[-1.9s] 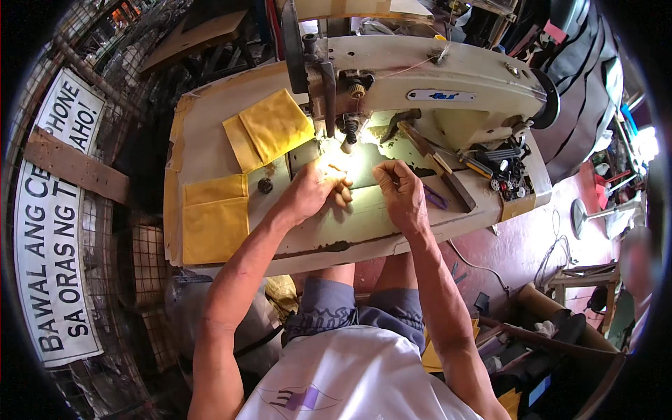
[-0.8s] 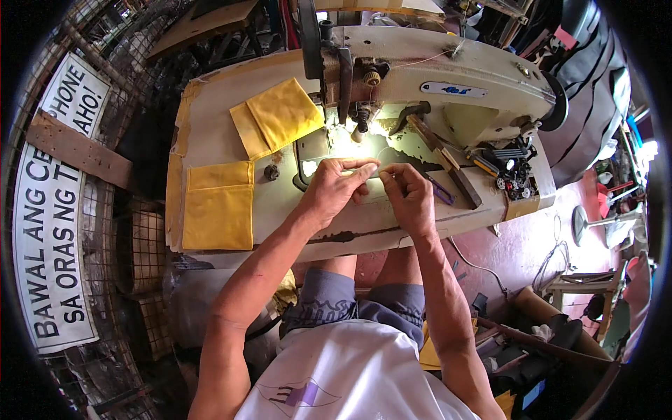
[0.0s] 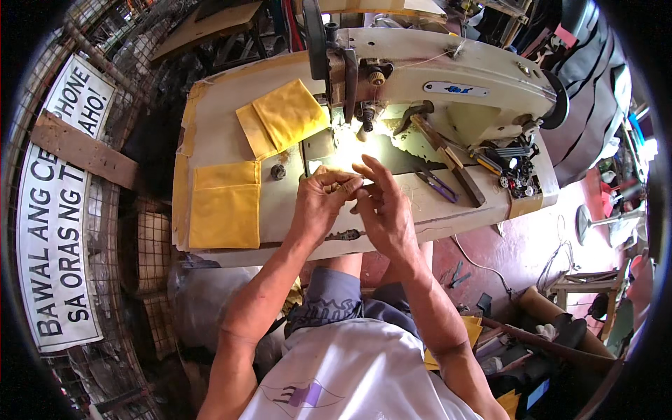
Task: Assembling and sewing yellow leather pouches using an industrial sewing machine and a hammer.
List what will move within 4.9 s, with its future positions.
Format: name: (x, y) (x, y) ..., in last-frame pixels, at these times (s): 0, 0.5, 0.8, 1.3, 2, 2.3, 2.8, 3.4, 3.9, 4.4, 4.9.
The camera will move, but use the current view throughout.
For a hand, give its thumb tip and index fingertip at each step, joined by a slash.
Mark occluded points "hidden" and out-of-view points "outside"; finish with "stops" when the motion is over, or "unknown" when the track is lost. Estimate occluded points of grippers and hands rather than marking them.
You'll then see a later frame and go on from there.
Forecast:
small metal bobbin: (338, 187) (340, 190) (343, 184) (348, 175) (348, 172) (345, 173) (338, 188) (346, 244) (336, 225) (354, 261) (377, 254)
yellow sewing thread: (362, 184) (369, 177) (360, 170) (356, 173) (357, 172) (357, 172) (344, 204) hidden hidden hidden hidden
left hand: (363, 182)/(363, 183) (357, 187)/(359, 182) (348, 162)/(352, 157) (350, 166)/(353, 158) (347, 164)/(353, 155) (347, 169)/(350, 161) (338, 198)/(346, 182) (330, 255)/(343, 237) (334, 243)/(339, 226) (348, 269)/(353, 248) (367, 267)/(384, 246)
right hand: (361, 194)/(368, 160) (378, 175)/(377, 173) (373, 174)/(375, 174) (367, 175)/(369, 175) (368, 175)/(371, 175) (369, 175)/(372, 172) (359, 222)/(359, 216) (386, 234)/(394, 220) (363, 286)/(358, 270) (392, 250)/(396, 237) (397, 284)/(387, 277)

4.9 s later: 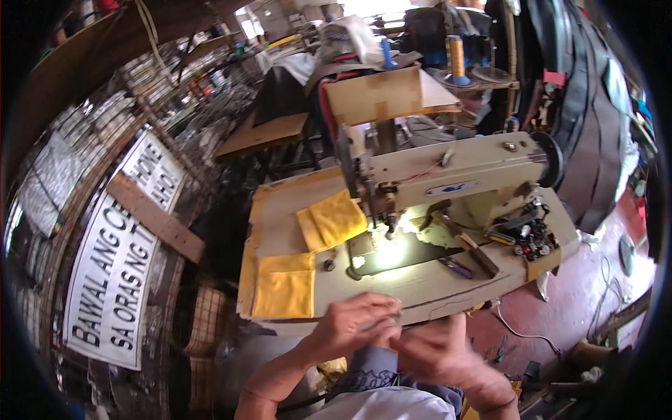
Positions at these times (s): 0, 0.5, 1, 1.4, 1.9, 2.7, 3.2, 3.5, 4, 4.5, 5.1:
small metal bobbin: (397, 317) (401, 320) (405, 324) (403, 319) (408, 310) (448, 319) (459, 298) (449, 279) (464, 251) (458, 273) (442, 266)
yellow sewing thread: hidden hidden hidden hidden hidden (461, 306) (456, 300) (452, 296) (464, 281) (478, 279) (463, 276)
left hand: (390, 327)/(401, 311) (399, 332)/(410, 316) (400, 332)/(411, 315) (392, 327)/(401, 312) (397, 322)/(407, 306) (442, 322)/(458, 301) (448, 305)/(463, 291) (444, 287)/(457, 271) (452, 257)/(454, 243) (444, 282)/(460, 264) (439, 276)/(442, 246)
right hand: (413, 340)/(404, 333) (419, 332)/(409, 319) (431, 328)/(424, 311) (424, 324)/(423, 309) (423, 335)/(428, 323) (467, 318)/(470, 304) (475, 323)/(484, 304) (459, 329)/(465, 316) (469, 316)/(471, 306) (498, 301)/(501, 296) (466, 332)/(480, 299)

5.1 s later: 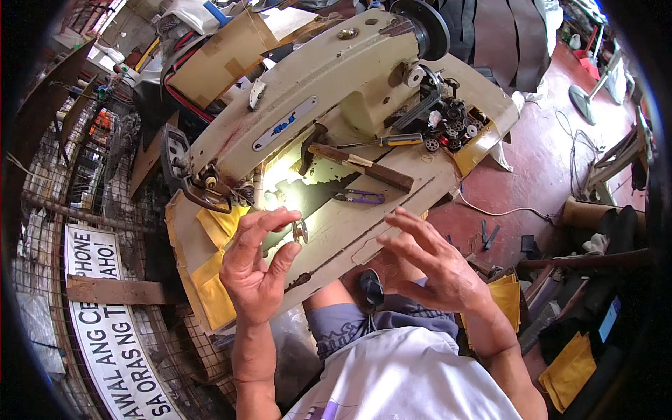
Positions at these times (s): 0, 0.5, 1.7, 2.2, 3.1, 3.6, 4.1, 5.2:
small metal bobbin: (299, 231) (384, 223) (426, 72) (417, 74) stops
yellow sewing thread: (334, 231) hidden hidden hidden (402, 133) (387, 147) (390, 126) (423, 132)
left hand: (301, 244)/(284, 211) (378, 235)/(375, 209) (394, 227)/(403, 212) (390, 243)/(404, 226) (293, 244)/(287, 224) (270, 210)/(267, 216) (271, 210)/(265, 219) (266, 215)/(256, 224)
right hand: (391, 279)/(385, 239) (397, 226)/(361, 204) (454, 64)/(456, 70) (457, 85)/(448, 71) (523, 108)/(516, 106) (529, 109)/(518, 110) (529, 110)/(519, 111) (509, 111)/(498, 119)

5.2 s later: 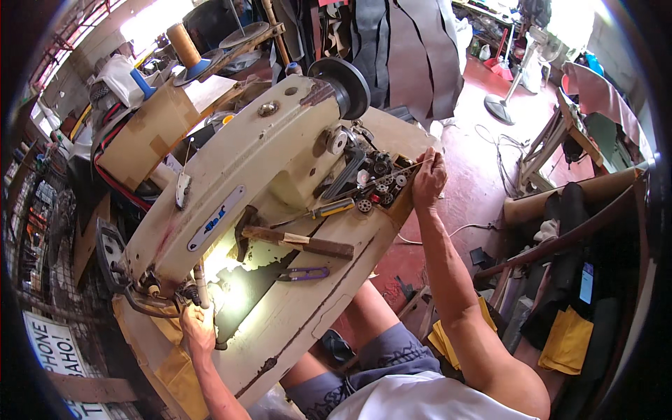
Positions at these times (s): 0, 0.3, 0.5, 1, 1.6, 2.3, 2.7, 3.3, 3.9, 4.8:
yellow sewing thread: (352, 191) (353, 192) (353, 191) (350, 191) (356, 190) (355, 191) (335, 187) (331, 175) (342, 191) (348, 191)
left hand: (213, 304)/(206, 315) (214, 305)/(207, 315) (214, 305)/(207, 315) (216, 304)/(209, 315) (218, 305)/(211, 315) (217, 305)/(211, 315) (221, 298)/(215, 309) (219, 300)/(213, 288) (219, 302)/(216, 316) (217, 305)/(209, 313)
right hand: (434, 149)/(423, 159) (431, 149)/(424, 159) (427, 150)/(422, 160) (430, 150)/(425, 159) (430, 148)/(423, 158) (431, 149)/(426, 158) (435, 148)/(434, 146) (435, 140)/(433, 144) (432, 148)/(428, 153) (426, 147)/(423, 156)

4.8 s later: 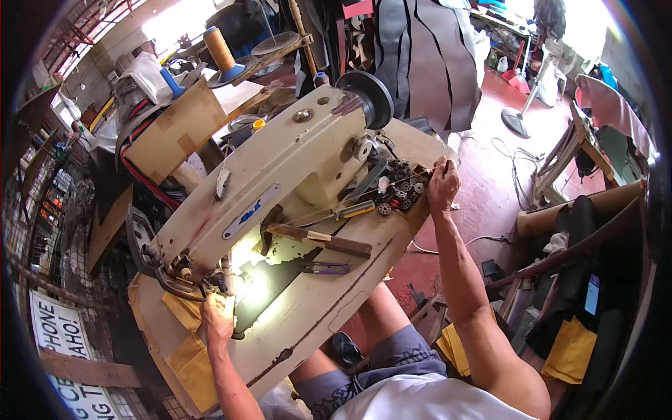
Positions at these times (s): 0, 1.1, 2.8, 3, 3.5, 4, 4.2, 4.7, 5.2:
right hand: (443, 157)/(439, 166) (438, 158)/(436, 167) (437, 159)/(436, 166) (437, 159)/(435, 166) (436, 159)/(434, 167) (430, 161)/(431, 172) stops

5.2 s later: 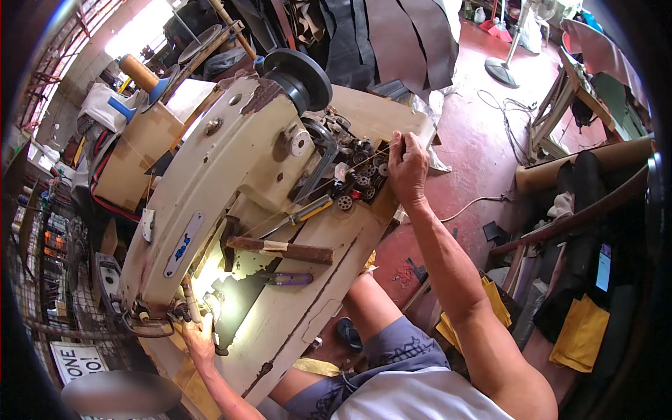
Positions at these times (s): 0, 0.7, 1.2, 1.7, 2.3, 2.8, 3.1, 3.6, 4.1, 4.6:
left hand: (209, 313)/(205, 329) (209, 314)/(206, 327) (212, 314)/(208, 321) (211, 312)/(208, 323) (212, 313)/(208, 325) (219, 312)/(216, 318) (218, 314)/(213, 323) stops

